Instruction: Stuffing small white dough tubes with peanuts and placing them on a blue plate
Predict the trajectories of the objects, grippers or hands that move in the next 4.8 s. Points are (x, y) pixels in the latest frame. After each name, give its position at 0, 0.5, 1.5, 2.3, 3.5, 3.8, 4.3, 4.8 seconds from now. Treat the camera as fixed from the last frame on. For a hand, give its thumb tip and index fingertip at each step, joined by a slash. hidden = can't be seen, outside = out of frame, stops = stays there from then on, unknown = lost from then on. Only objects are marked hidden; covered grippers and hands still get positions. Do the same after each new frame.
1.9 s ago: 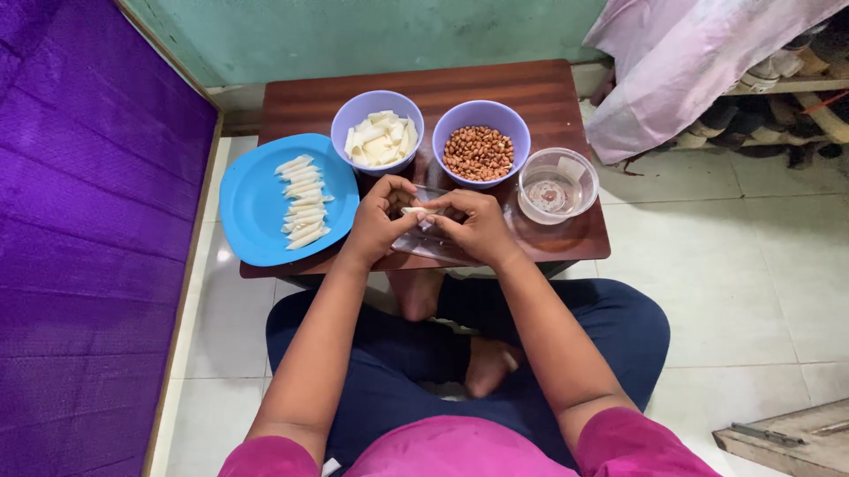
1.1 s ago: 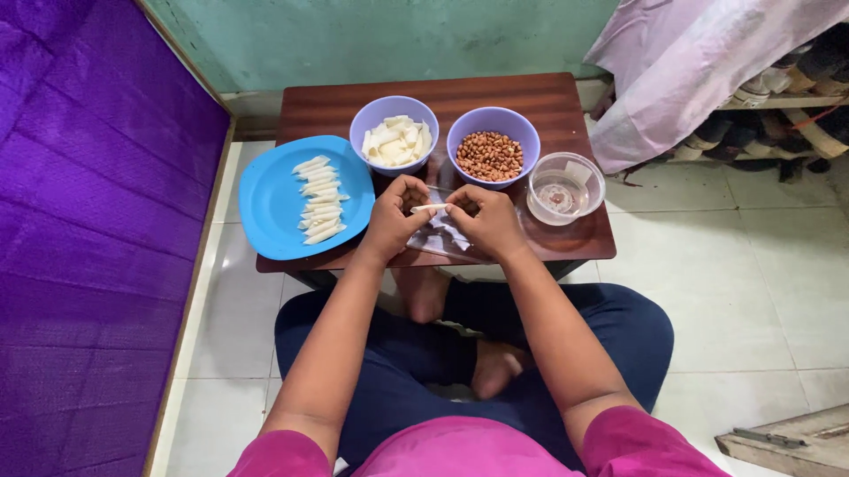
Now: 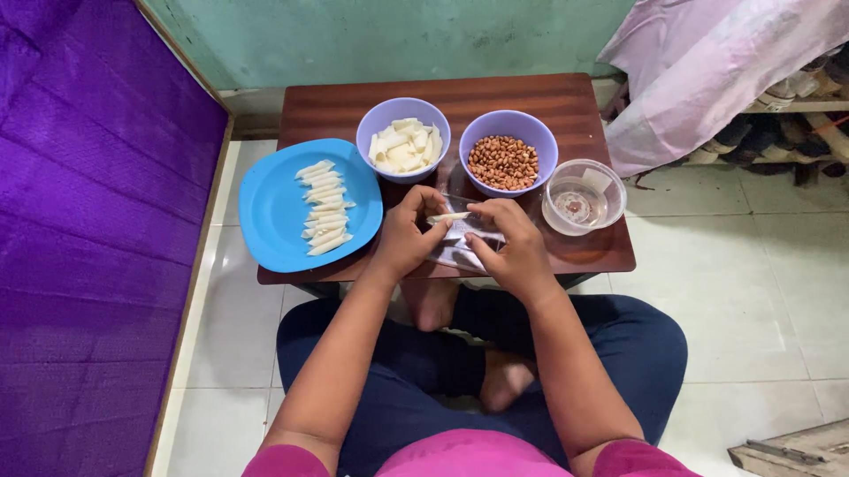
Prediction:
rolled white dough tube: (450, 216) (452, 241) (311, 257) (315, 211) hidden hidden hidden hidden
left hand: (449, 223)/(441, 204) (449, 249)/(444, 234) (319, 260)/(310, 256) (317, 218)/(314, 210) (321, 227)/(321, 196) (327, 232)/(319, 197) stops
right hand: (466, 236)/(468, 206) (464, 250)/(462, 232) (324, 256)/(322, 252) (332, 206)/(327, 210) (340, 214)/(317, 199) (329, 222)/(316, 198) stops

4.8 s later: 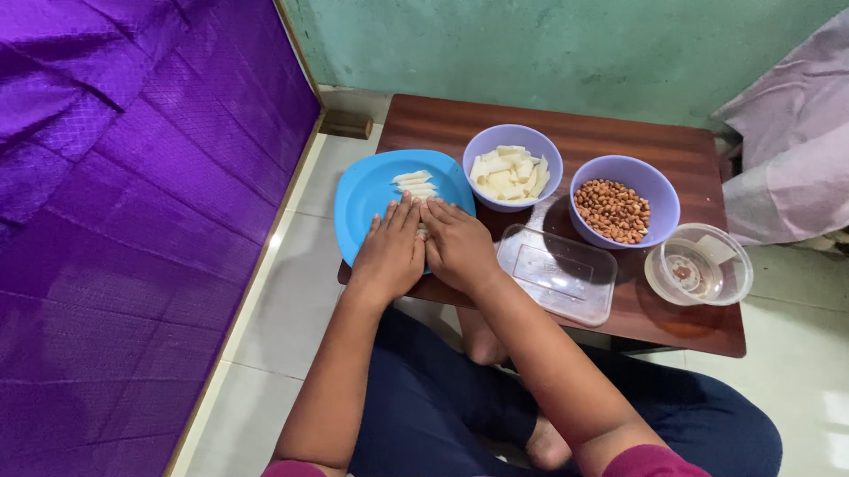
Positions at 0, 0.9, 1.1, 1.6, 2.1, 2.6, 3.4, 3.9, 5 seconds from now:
left hand: (420, 241)/(418, 204) (418, 239)/(415, 204) (419, 238)/(416, 204) (420, 247)/(419, 203) (388, 233)/(375, 197) (380, 244)/(372, 210) (498, 305)/(502, 258) (550, 307)/(552, 248) (546, 306)/(548, 249)
right hand: (422, 235)/(418, 206) (424, 236)/(417, 206) (426, 235)/(417, 206) (412, 253)/(389, 239) (468, 295)/(469, 264) (437, 266)/(431, 220) (528, 293)/(538, 260) (559, 290)/(562, 262) (559, 319)/(562, 265)

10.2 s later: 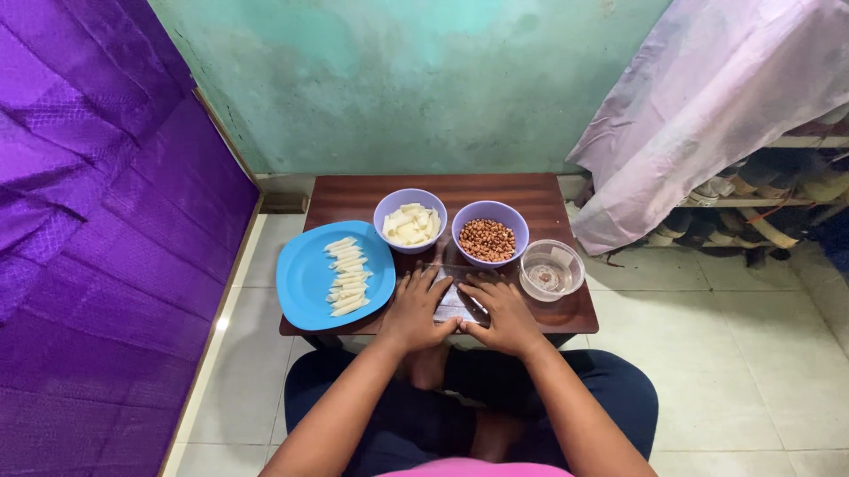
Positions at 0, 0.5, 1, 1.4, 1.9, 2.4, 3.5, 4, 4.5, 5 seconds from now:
left hand: (459, 324)/(451, 279) (456, 324)/(448, 284) (456, 324)/(457, 304) (413, 281)/(411, 262) (391, 245)/(391, 238) (395, 245)/(397, 228) (447, 293)/(444, 276) (441, 296)/(436, 267) (436, 294)/(433, 265) (439, 295)/(441, 268)
right hand: (459, 325)/(457, 286) (460, 325)/(458, 290) (473, 312)/(472, 304) (436, 285)/(428, 268) (401, 252)/(396, 243) (407, 253)/(397, 232) (449, 289)/(448, 280) (444, 293)/(448, 292) (452, 292)/(450, 280) (451, 294)/(450, 281)

